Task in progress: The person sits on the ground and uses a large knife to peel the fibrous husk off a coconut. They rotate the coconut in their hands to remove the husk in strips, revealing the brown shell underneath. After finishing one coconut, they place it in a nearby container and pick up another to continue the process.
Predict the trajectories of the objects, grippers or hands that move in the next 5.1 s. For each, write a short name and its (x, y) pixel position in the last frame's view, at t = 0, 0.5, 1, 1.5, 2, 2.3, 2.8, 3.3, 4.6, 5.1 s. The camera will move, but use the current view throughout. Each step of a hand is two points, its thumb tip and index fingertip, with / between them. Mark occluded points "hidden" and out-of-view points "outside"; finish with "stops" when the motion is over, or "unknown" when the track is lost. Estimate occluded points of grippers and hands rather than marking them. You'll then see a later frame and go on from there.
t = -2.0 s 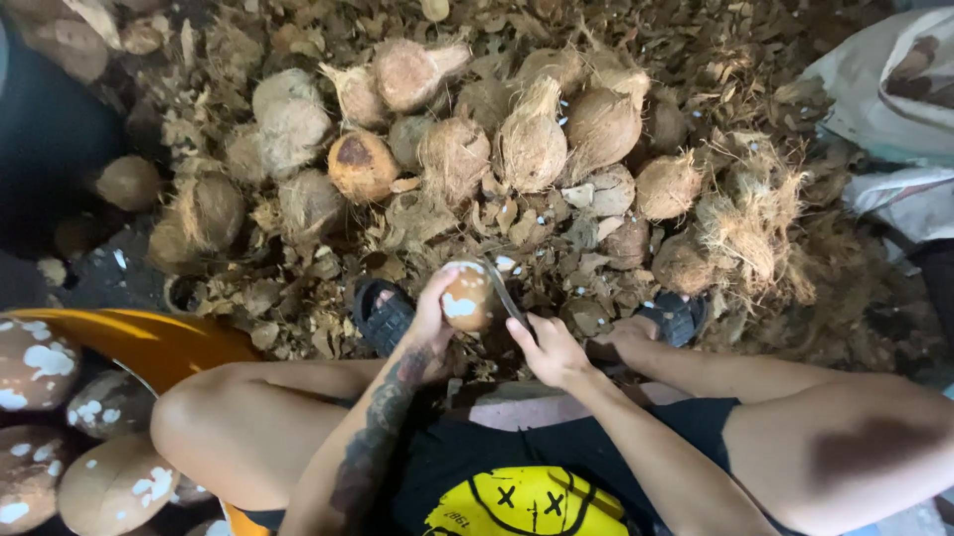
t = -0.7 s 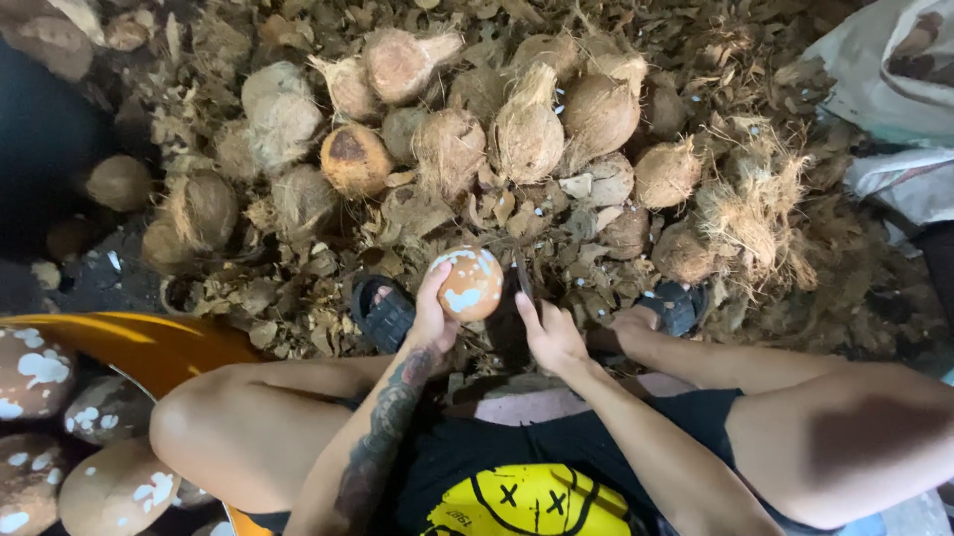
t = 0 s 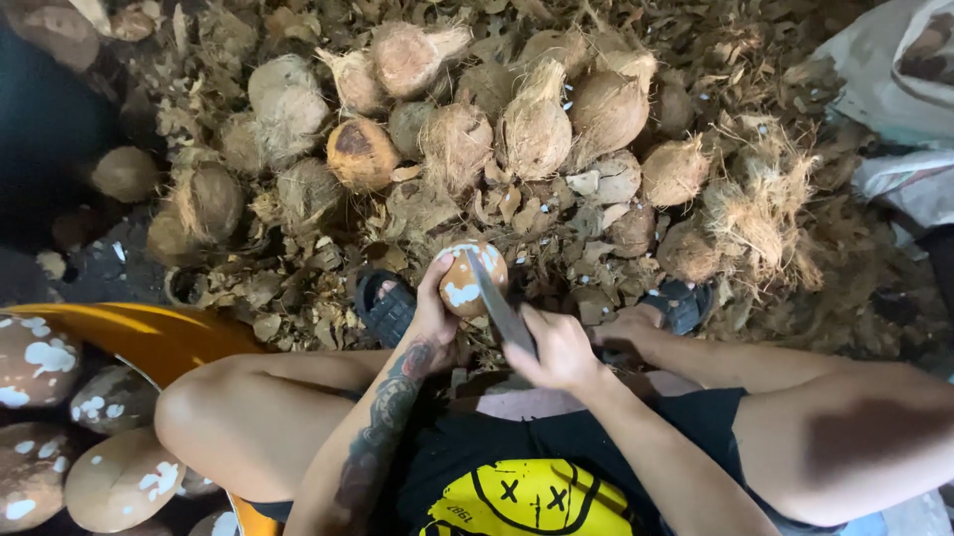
large curved knife: (496, 302) (495, 301) (519, 281) (535, 277) (507, 280) (499, 299) (490, 300) (489, 312) (528, 292) (511, 284)
left hand: (449, 244)/(471, 250) (444, 249)/(467, 255) (457, 255)/(451, 274) (454, 249)/(449, 265) (446, 245)/(439, 247) (446, 246)/(438, 252) (450, 248)/(446, 256) (454, 245)/(459, 250) (451, 278)/(466, 246) (456, 265)/(467, 248)
right hand: (512, 345)/(519, 331) (500, 343)/(519, 330) (507, 304)/(524, 323) (521, 296)/(530, 312) (512, 323)/(520, 333) (492, 329)/(510, 340) (487, 340)/(506, 341) (495, 357)/(515, 334) (528, 315)/(531, 323) (519, 336)/(528, 342)

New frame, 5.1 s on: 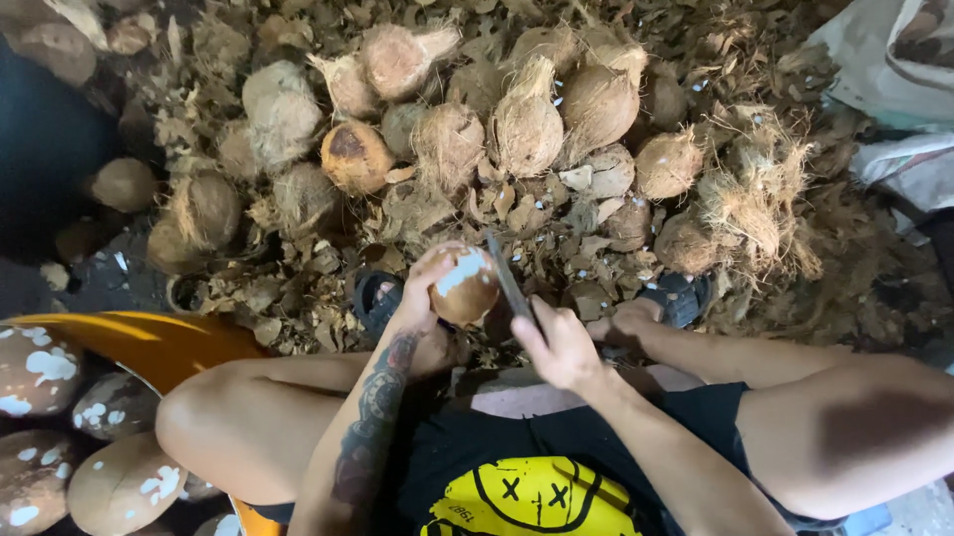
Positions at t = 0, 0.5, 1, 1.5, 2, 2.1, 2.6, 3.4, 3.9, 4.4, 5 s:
large curved knife: (507, 278) (500, 303) (494, 321) (494, 333) (501, 289) (543, 268) (510, 274) (494, 317) (493, 295) (503, 288) (529, 258)
left hand: (452, 261)/(463, 245) (430, 236)/(460, 250) (426, 237)/(456, 244) (449, 254)/(475, 264) (449, 254)/(468, 263) (433, 251)/(459, 253) (452, 262)/(475, 265) (438, 261)/(457, 254) (443, 280)/(464, 252) (455, 282)/(467, 258) (414, 254)/(460, 255)
right hand: (516, 330)/(526, 336) (504, 351)/(521, 322) (498, 359)/(515, 327) (500, 378)/(521, 335) (505, 330)/(523, 324) (526, 285)/(538, 311) (513, 321)/(526, 317) (502, 365)/(517, 325) (507, 331)/(514, 322) (505, 319)/(516, 336) (527, 284)/(544, 275)

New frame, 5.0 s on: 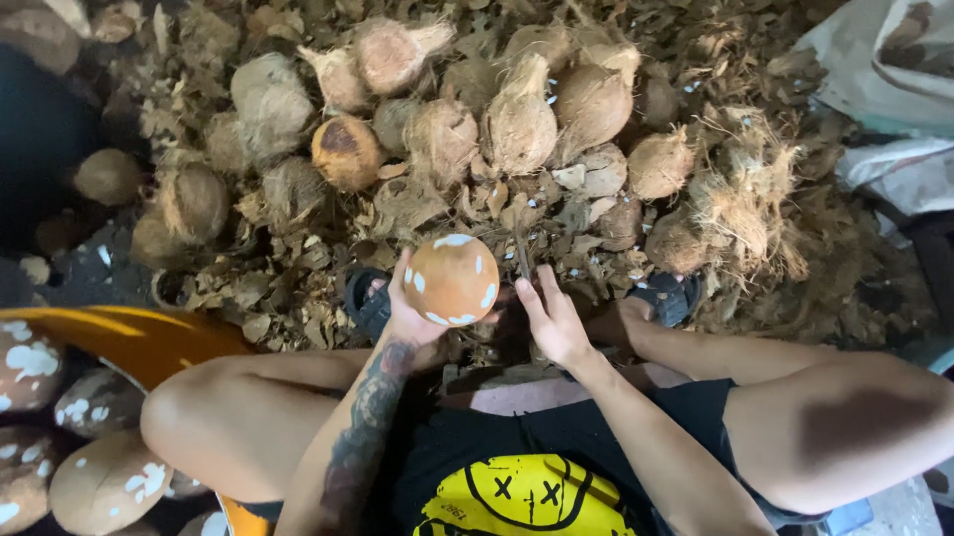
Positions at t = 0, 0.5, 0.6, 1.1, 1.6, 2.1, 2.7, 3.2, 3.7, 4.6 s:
peeled brown coconut with white patches: (452, 280) (456, 275) (453, 276) (459, 272) (467, 287) (467, 279) (457, 273) (464, 276) (470, 272) (456, 266)
large curved knife: (523, 256) (496, 262) (525, 259) (512, 252) (514, 269) (497, 298) (502, 261) (511, 265) (497, 306) (488, 331)
left hand: (409, 250)/(455, 251) (426, 247)/(454, 252) (421, 245)/(456, 250) (409, 247)/(460, 243) (438, 253)/(465, 255) (437, 249)/(462, 250) (422, 251)/(459, 253) (429, 247)/(463, 251) (441, 246)/(465, 247) (419, 240)/(456, 246)
right hand: (521, 281)/(538, 273) (490, 307)/(511, 295) (509, 283)/(523, 285) (519, 289)/(523, 294) (517, 305)/(527, 309) (500, 345)/(514, 323) (495, 311)/(512, 316) (505, 305)/(518, 309) (499, 342)/(513, 323) (494, 368)/(512, 335)

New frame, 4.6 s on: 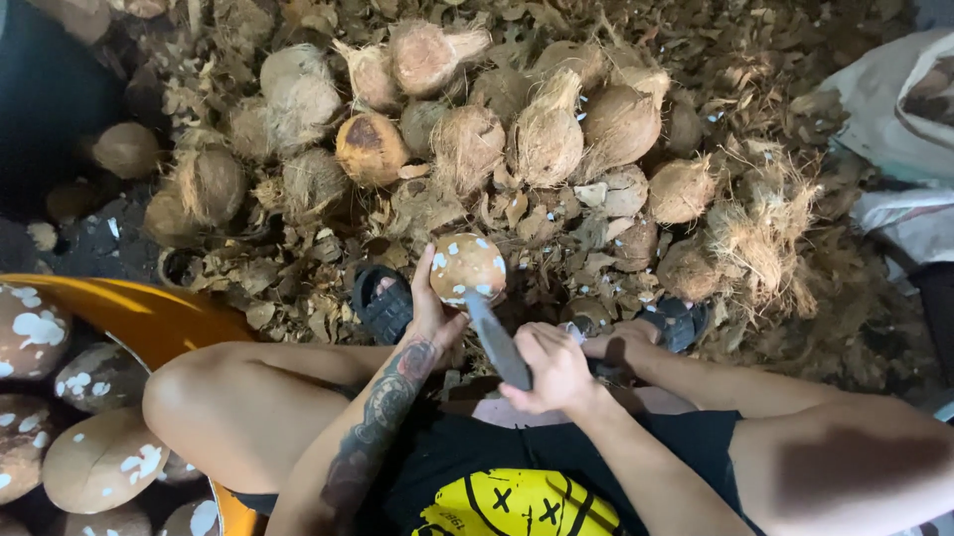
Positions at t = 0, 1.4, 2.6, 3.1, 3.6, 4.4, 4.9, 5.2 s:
peeled brown coconut with white patches: (467, 271) (479, 284) (476, 271) (147, 312) outside outside outside outside
large curved knife: (496, 339) (506, 316) (592, 262) stops
left hand: (433, 241)/(467, 251) (461, 254)/(470, 249) (452, 242)/(459, 232) (205, 325)/(71, 250) outside outside outside outside
right hand: (499, 377)/(518, 344) (505, 348)/(522, 327) (502, 236)/(508, 223) (226, 270)/(193, 207) outside outside outside outside

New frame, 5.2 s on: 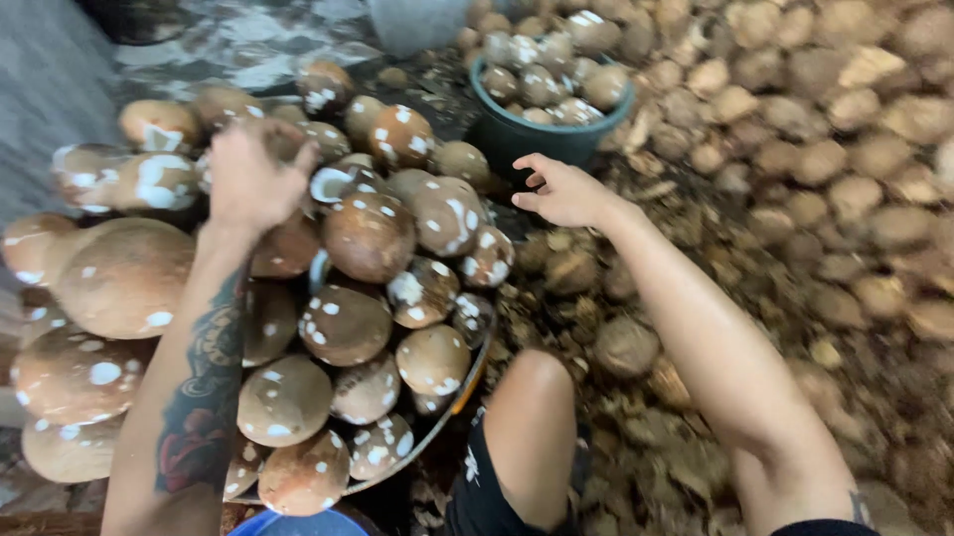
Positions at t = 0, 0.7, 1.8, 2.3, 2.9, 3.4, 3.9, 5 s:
brown coconut with a fibrous tuft: hidden (579, 273) (595, 299) (753, 426) (830, 505) (813, 531) outside hidden
gray-brown hairy coconut: hidden (668, 315) (717, 340) outside outside outside outside hidden
left hand: (313, 148)/(305, 144) (582, 283)/(567, 279) (621, 285)/(612, 288) (801, 415)/(781, 415) (855, 501)/(827, 481) outside/(773, 508) outside (637, 307)/(629, 265)
right hand: (516, 201)/(517, 171) (678, 329)/(678, 320) (726, 329)/(777, 316) outside outside outside outside (589, 376)/(606, 326)

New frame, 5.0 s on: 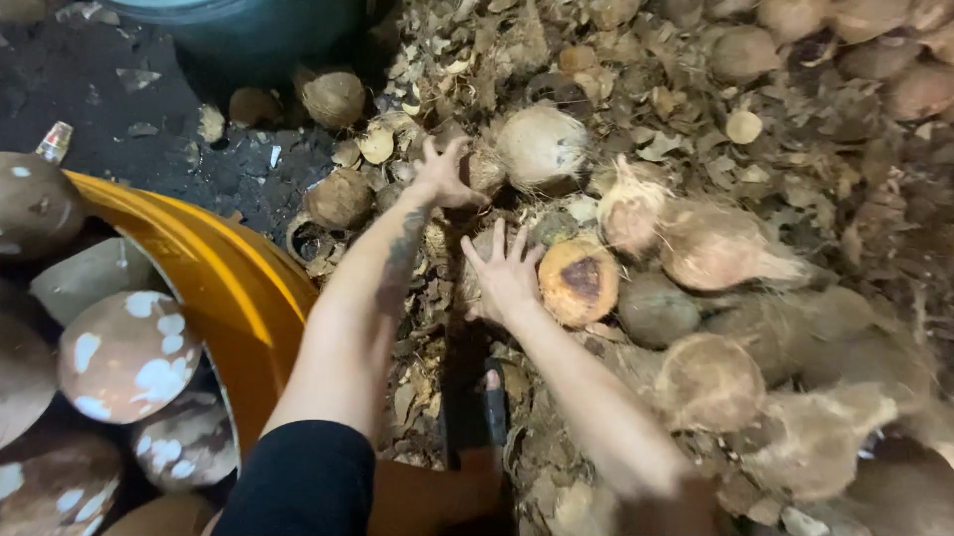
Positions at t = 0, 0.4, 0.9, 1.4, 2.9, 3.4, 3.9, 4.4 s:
small brown husked coconut: (477, 170) (459, 179) (538, 239) (764, 528) (742, 494) stops
round dark hairy coconut: (493, 274) (489, 271) (588, 376) outside outside outside outside outside
pale round husked coconut: (541, 147) (541, 147) (541, 147) (541, 147) (550, 136) (588, 207) (595, 334) (593, 333)
left hand: (495, 200)/(466, 139) (486, 194)/(449, 158) (536, 270)/(543, 209) outside/(748, 459) (574, 171)/(553, 104) (593, 229)/(595, 152) (614, 347)/(612, 277) (598, 328)/(594, 281)
right hand: (474, 318)/(470, 243) (473, 315)/(465, 253) (554, 412)/(620, 319) outside outside/(822, 521) (835, 520)/(869, 499) (840, 492)/(859, 484) (862, 498)/(850, 488)

